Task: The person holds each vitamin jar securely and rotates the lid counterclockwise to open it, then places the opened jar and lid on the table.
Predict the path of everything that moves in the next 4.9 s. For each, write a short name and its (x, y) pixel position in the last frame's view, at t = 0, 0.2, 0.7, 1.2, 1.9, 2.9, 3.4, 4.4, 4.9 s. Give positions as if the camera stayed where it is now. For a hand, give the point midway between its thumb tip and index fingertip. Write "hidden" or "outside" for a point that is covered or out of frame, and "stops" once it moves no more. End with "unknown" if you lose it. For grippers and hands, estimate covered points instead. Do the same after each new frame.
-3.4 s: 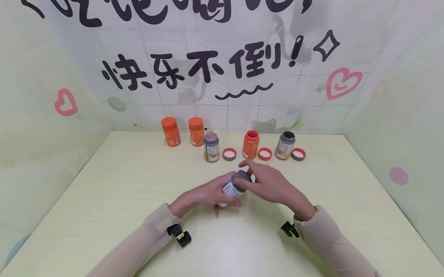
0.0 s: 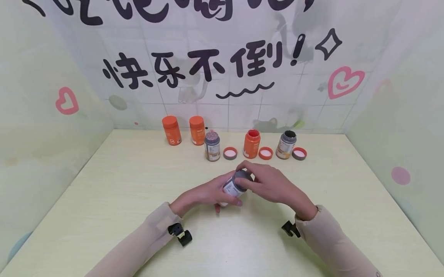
gray vitamin jar with white label: (233, 188) (233, 188) (233, 188) (234, 187) (235, 186) (235, 185) (242, 185) (286, 167) (293, 165)
gray lid with red and white interior: (243, 178) (244, 178) (244, 178) (246, 176) (253, 173) (286, 162) (302, 156) (317, 158) (315, 160)
left hand: (238, 190) (237, 190) (237, 191) (236, 192) (236, 191) (236, 191) (243, 190) (284, 164) (291, 164)
right hand: (230, 178) (230, 177) (232, 179) (235, 177) (243, 175) (274, 163) (291, 159) (303, 157) (304, 162)

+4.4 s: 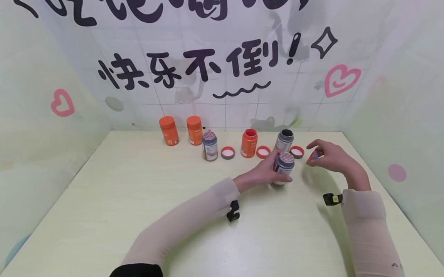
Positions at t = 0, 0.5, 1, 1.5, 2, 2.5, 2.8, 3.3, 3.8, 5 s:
gray lid with red and white interior: (314, 156) (312, 159) (307, 168) (305, 173) stops
orange vitamin jar with orange lid: (169, 131) (169, 131) (169, 131) (169, 131) (169, 131) (169, 131) (169, 131) (169, 131) (169, 132) (199, 163)
left hand: (281, 163) (288, 163) (279, 164) (255, 157) (195, 136) (150, 126) (152, 128) (163, 127) (166, 126) (202, 164)
right hand: (300, 156) (301, 161) (299, 168) (297, 173) (295, 170) (301, 160) (302, 165) (273, 177) (259, 185) (256, 187)

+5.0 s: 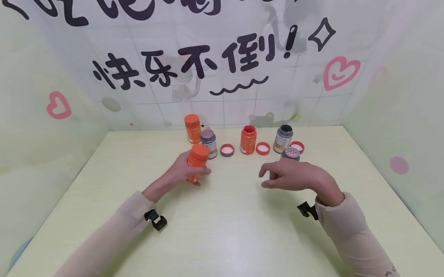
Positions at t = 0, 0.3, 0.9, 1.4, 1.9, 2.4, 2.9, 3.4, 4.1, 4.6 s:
orange vitamin jar with orange lid: (197, 162) (212, 168) (231, 177) (234, 182) stops
left hand: (201, 162) (217, 170) (237, 178) (242, 185) (240, 189) stops
right hand: (255, 184) (252, 179) (236, 167) (236, 178) (237, 179) (236, 180) (236, 179) (236, 179) (232, 179) (235, 177)

